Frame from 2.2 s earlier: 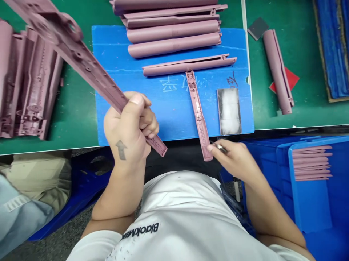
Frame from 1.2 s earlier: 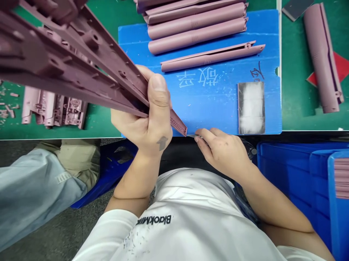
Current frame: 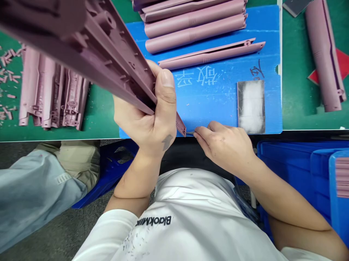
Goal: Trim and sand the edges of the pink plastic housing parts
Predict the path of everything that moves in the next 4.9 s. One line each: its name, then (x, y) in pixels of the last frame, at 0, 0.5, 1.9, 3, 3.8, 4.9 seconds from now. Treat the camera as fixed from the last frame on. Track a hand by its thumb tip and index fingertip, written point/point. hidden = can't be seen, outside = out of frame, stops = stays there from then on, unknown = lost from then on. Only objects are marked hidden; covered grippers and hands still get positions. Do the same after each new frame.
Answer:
pink housing half with hinge lugs: (95, 69) (102, 66) (39, 88) (65, 74) (160, 103) (169, 101)
pink housing cover half: (125, 54) (127, 51) (60, 69) (103, 72) (172, 105) (188, 86)
small trimming knife: (193, 133) (193, 130) (210, 131) (208, 144) (203, 153) (200, 142)
left hand: (174, 75)/(174, 76) (178, 72)/(169, 71) (61, 50)/(88, 68) (109, 52)/(134, 73) (122, 64)/(160, 80) (145, 75)/(178, 89)
right hand: (199, 135)/(200, 135) (199, 132)/(201, 130) (198, 137)/(196, 147) (192, 143)/(192, 150) (195, 148)/(190, 132) (190, 135)/(192, 111)

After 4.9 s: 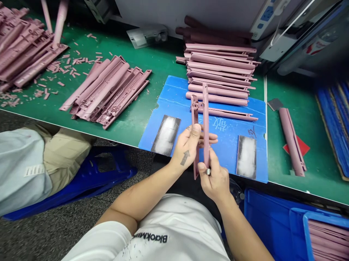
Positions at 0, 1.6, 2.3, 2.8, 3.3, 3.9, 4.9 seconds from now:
pink housing half with hinge lugs: (195, 134) (303, 157) (291, 140) stops
pink housing cover half: (206, 127) (302, 152) (295, 140) stops
small trimming knife: (208, 172) (337, 149) (245, 135) hidden hidden (216, 189) (222, 182)
pink housing half with hinge lugs: (226, 115) (226, 115) (218, 132) (218, 134) stops
pink housing cover half: (225, 112) (225, 112) (221, 127) (219, 130) (217, 133) stops
pink housing half with hinge lugs: hidden hidden hidden hidden hidden (201, 168) (176, 165)
left hand: (200, 122)/(206, 130) (219, 135)/(218, 123) (219, 141)/(211, 130) unknown
right hand: (202, 163)/(207, 145) outside/(335, 147) (237, 131)/(233, 131) outside unknown

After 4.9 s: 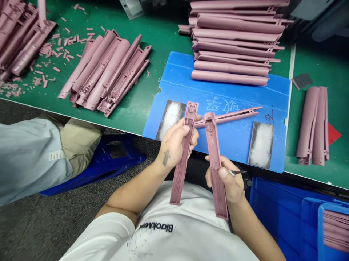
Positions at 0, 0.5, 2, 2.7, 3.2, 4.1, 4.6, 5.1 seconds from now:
small trimming knife: (234, 173) (238, 151) (263, 160) (218, 160) (206, 161) hidden hidden hidden
pink housing half with hinge lugs: (226, 119) (226, 119) (226, 119) (226, 119) (226, 119) (226, 119) (237, 126) (250, 168)
pink housing cover half: (225, 115) (225, 115) (225, 115) (225, 115) (225, 115) (225, 115) (237, 121) (251, 165)
pink housing half with hinge lugs: (183, 154) (200, 133) (204, 129) (199, 136) (198, 140) (310, 186) outside outside
pink housing cover half: (216, 165) (224, 139) (248, 138) (214, 142) (205, 143) (316, 187) outside outside
left hand: (192, 123)/(198, 122) (201, 104)/(214, 108) (206, 101)/(225, 107) (197, 99)/(208, 111) (218, 118)/(208, 110) (286, 153)/(276, 123) (230, 130)/(224, 121) (255, 156)/(241, 149)
right hand: (219, 166)/(206, 158) (228, 144)/(211, 135) (258, 157)/(220, 127) (207, 155)/(214, 134) (196, 157)/(205, 136) (290, 193)/(284, 184) unknown

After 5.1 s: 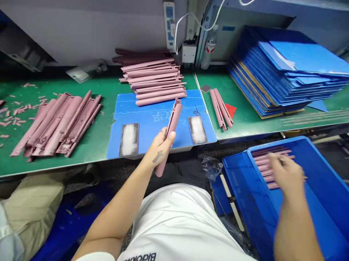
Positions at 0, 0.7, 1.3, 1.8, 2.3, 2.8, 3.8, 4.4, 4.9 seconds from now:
small trimming knife: hidden (170, 139) (176, 127) (171, 128) (151, 150) (151, 149) stops
pink housing half with hinge lugs: (168, 138) (158, 133) (137, 139) (114, 117) (73, 128) (81, 124) (91, 113) (94, 112) (94, 113)
pink housing cover half: (171, 136) (164, 131) (168, 127) (160, 127) (147, 119) stops
left hand: (174, 132)/(174, 134) (157, 118)/(159, 125) (130, 119)/(140, 122) (112, 105)/(119, 114) (87, 111)/(102, 129) (104, 107)/(110, 128) (104, 107)/(115, 123) (112, 105)/(117, 122) (111, 109)/(116, 122)
right hand: (264, 154)/(263, 164) (162, 140)/(170, 141) (170, 128)/(179, 134) (164, 128)/(171, 129) (153, 149)/(156, 148) (155, 149)/(158, 149) (153, 146)/(156, 145) (154, 143)/(162, 146) (153, 145)/(159, 146)

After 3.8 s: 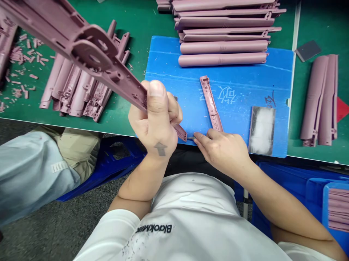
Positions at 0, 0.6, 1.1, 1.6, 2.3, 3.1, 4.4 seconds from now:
small trimming knife: (192, 138) (193, 137) (192, 138) (193, 135) (195, 131) (225, 137) (200, 144)
pink housing half with hinge lugs: (120, 78) (126, 76) (126, 78) (126, 76) (120, 70) (156, 86) (152, 87)
pink housing cover half: (212, 109) (212, 109) (212, 109) (212, 109) (212, 109) (213, 115) (188, 85)
left hand: (147, 73)/(161, 112) (164, 70)/(166, 110) (158, 78)/(164, 111) (160, 75)/(163, 112) (140, 61)/(156, 98) (170, 79)/(176, 93) (214, 100)/(191, 97)
right hand: (197, 141)/(197, 136) (198, 138)/(204, 141) (196, 140)/(200, 138) (198, 138)/(201, 136) (201, 132)/(202, 130) (225, 140)/(223, 138) (205, 148)/(205, 146)

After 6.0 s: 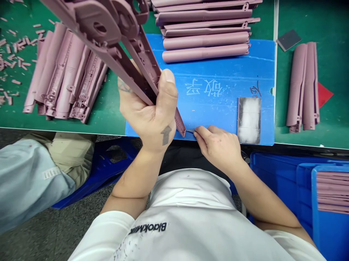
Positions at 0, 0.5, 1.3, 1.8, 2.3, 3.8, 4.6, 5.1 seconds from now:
small trimming knife: (191, 132) (190, 136) (192, 145) (194, 152) (194, 152) (196, 145) (195, 147) (209, 155)
pink housing half with hinge lugs: (123, 69) (125, 71) (125, 69) (137, 75) (138, 74) (160, 102) (164, 108) (184, 113)
pink housing cover half: (147, 62) (149, 64) (149, 62) (159, 69) (161, 69) (178, 109) (183, 107) (191, 116)
left hand: (173, 80)/(159, 77) (177, 74)/(154, 75) (184, 73)/(162, 82) (186, 77)/(167, 84) (186, 80)/(169, 83) (144, 71)/(178, 94) (148, 82)/(179, 89) (176, 84)/(190, 81)
right hand: (198, 134)/(198, 134) (195, 136)/(197, 137) (196, 142)/(185, 131) (194, 145)/(183, 137) (195, 149)/(181, 141) (186, 144)/(184, 122) (184, 144)/(189, 122) (196, 151)/(198, 137)

